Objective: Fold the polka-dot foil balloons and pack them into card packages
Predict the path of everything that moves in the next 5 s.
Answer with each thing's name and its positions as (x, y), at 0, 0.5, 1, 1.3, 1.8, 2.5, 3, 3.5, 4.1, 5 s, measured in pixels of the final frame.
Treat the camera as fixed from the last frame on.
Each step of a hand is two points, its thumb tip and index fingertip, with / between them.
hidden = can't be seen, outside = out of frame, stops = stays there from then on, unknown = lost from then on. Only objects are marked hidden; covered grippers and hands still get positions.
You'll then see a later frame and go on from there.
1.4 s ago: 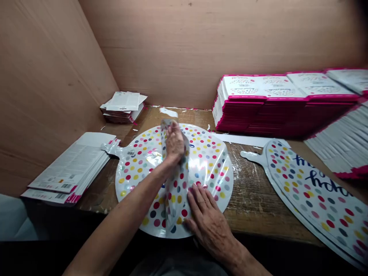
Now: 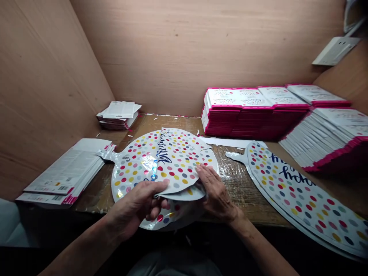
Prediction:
polka-dot foil birthday balloon: (184, 169) (184, 171) (184, 143) (184, 142) (183, 141) (183, 153) (163, 178) (157, 166) (155, 178) (168, 163)
left hand: (172, 179)/(170, 192) (162, 176)/(150, 185) unknown
right hand: (198, 192)/(198, 168) (207, 178)/(196, 166) (198, 143)/(200, 149) (202, 145)/(203, 149) (202, 149)/(205, 140) (182, 180)/(182, 165) (179, 184)/(170, 182) (164, 158)/(172, 163) (161, 198)/(150, 193) (163, 156)/(165, 152)

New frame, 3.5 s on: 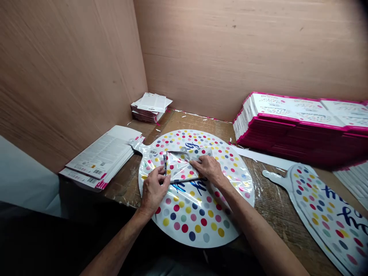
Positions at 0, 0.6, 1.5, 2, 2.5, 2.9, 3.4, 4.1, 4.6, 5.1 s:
polka-dot foil birthday balloon: (184, 169) (184, 182) (195, 167) (195, 203) (212, 212) (225, 218) (221, 212) (206, 205) (206, 202) (218, 201)
white printed card package: (102, 153) (102, 153) (102, 153) (102, 153) (107, 150) (176, 166) (184, 180) (186, 159) (197, 156) (208, 158)
left hand: (169, 175)/(167, 171) (164, 176)/(182, 170) (181, 164)/(178, 162) (161, 164)/(158, 160) (113, 158)/(108, 165) (147, 167)/(155, 163) (188, 195)/(188, 176) (186, 179)/(188, 185) (192, 177)/(189, 166) (208, 183)/(196, 174)
right hand: (191, 161)/(199, 168) (188, 206)/(177, 198) (191, 158)/(193, 155) (189, 184)/(196, 190) (208, 190)/(213, 197) (222, 196)/(224, 204) (217, 191)/(221, 198) (203, 182)/(209, 182) (214, 180)/(216, 187) (226, 187)/(227, 188)

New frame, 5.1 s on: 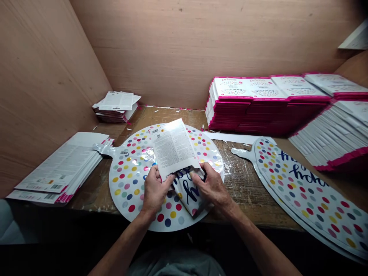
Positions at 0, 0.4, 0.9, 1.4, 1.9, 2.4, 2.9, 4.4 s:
polka-dot foil birthday balloon: (187, 186) (189, 184) (173, 190) hidden hidden hidden hidden hidden
white printed card package: (174, 148) (179, 148) (159, 151) (167, 160) (188, 179) (196, 185) (202, 188) (209, 187)
left hand: (176, 172)/(167, 166) (176, 168)/(167, 161) (135, 163)/(177, 156) (154, 164)/(178, 161) (184, 176)/(185, 167) (194, 185)/(195, 172) (201, 190)/(201, 176) (195, 200)/(185, 184)
right hand: (193, 172)/(196, 173) (197, 172)/(200, 165) (187, 204)/(174, 193) (166, 185)/(165, 179) (196, 209)/(190, 204) (194, 199)/(197, 200) (201, 205)/(201, 205) (216, 222)/(213, 209)

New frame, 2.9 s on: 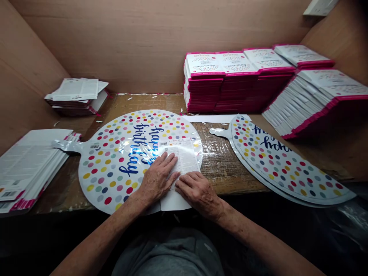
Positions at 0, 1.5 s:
left hand: (178, 173)/(179, 160) (173, 183)/(163, 170)
right hand: (178, 187)/(179, 187) (192, 199)/(189, 188)

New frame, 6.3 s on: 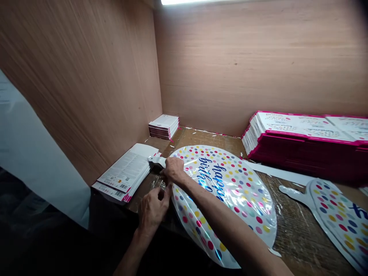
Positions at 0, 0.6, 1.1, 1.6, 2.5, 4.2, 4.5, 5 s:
polka-dot foil birthday balloon: (221, 195) (216, 198) (219, 200) (218, 201) (226, 204) (233, 198) (226, 202) (220, 201)
left hand: (168, 186)/(165, 197) (169, 169)/(168, 169) (169, 165)/(166, 172) (195, 239)/(184, 246) (242, 186)/(230, 168) (249, 213)/(231, 226) (224, 176)/(210, 167) (226, 158)/(222, 149)
right hand: (163, 171)/(166, 167) (171, 174)/(170, 177) (186, 170)/(187, 176) (186, 157)/(189, 161) (235, 155)/(231, 151) (258, 220)/(257, 215) (269, 205)/(264, 189) (257, 210)/(238, 196)

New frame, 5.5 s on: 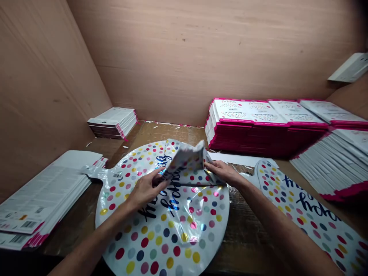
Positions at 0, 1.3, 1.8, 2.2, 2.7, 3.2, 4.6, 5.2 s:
polka-dot foil birthday balloon: (189, 161) (187, 167) (207, 157) (207, 170) (164, 215) (172, 185) (180, 206) (174, 192)
left hand: (166, 183)/(168, 172) (176, 177)/(172, 164) (178, 180)/(167, 161) (201, 192)/(194, 186) (143, 207)/(149, 195) (152, 189)/(151, 190) (160, 213)/(169, 185) (164, 200)/(162, 187)
right hand: (204, 165)/(207, 177) (202, 179)/(202, 165) (234, 164)/(222, 160) (220, 195)/(216, 179) (191, 222)/(178, 210) (187, 182)/(191, 190) (189, 224)/(178, 215) (183, 192)/(186, 194)

